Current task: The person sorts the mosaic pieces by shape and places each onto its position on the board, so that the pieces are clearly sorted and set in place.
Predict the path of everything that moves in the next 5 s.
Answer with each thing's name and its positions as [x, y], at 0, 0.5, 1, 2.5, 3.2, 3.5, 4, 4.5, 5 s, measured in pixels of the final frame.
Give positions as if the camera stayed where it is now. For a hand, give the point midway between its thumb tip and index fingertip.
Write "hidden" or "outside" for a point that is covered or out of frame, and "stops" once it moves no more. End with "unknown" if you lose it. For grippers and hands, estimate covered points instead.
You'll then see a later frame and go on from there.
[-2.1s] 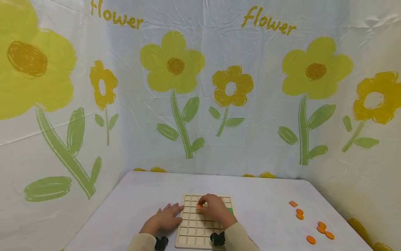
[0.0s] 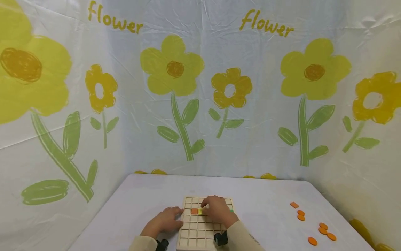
orange square tile: [294, 205] [294, 205] [294, 205] hidden hidden hidden [292, 202] [288, 201] [282, 201]
right hand: [202, 211] [217, 206] [238, 200] [280, 200] [289, 206] [291, 207] [294, 208] [290, 208] [284, 208]

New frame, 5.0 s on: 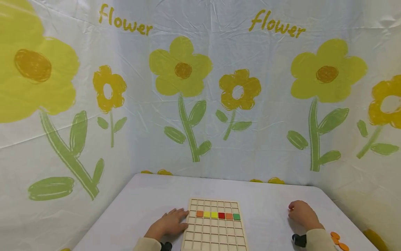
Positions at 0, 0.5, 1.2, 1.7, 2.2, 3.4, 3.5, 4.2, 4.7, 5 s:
orange square tile: [291, 208] [279, 209] [257, 203] [245, 204] [231, 205] [206, 210] [203, 211] [196, 214] stops
right hand: [293, 215] [278, 212] [258, 208] [246, 207] [231, 208] [205, 211] [203, 212] [195, 216] stops

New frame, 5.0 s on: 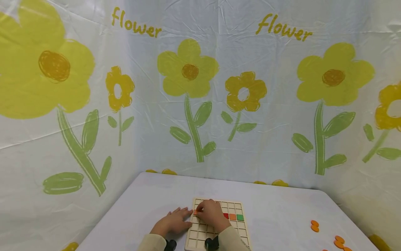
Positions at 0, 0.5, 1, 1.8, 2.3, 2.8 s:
right hand: [197, 214] [197, 215] [200, 213] [218, 213] [233, 216] [257, 221]

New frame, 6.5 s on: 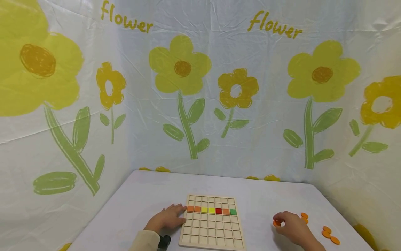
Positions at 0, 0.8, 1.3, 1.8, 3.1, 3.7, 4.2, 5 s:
orange round piece: [276, 223] [252, 217] [242, 217] [237, 218] stops
right hand: [275, 228] [252, 221] [242, 221] [237, 221] [235, 222] [243, 222] [256, 220] [281, 221]

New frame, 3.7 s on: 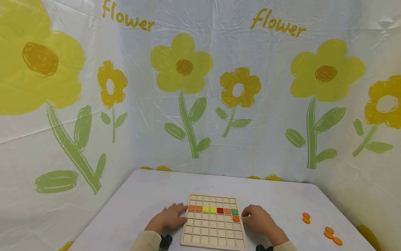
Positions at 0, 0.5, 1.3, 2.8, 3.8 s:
right hand: [245, 222] [258, 220] [283, 221] [306, 225] unknown

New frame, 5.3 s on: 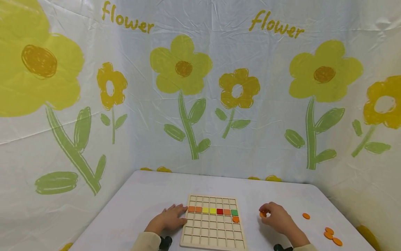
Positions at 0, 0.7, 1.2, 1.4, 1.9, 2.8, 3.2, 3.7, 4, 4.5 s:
orange round piece: [263, 215] [251, 215] [242, 215] [238, 216] [231, 216] [228, 217] stops
right hand: [262, 218] [251, 219] [241, 219] [238, 219] [231, 219] [227, 221] [230, 221] [243, 221] [250, 221] [263, 220]

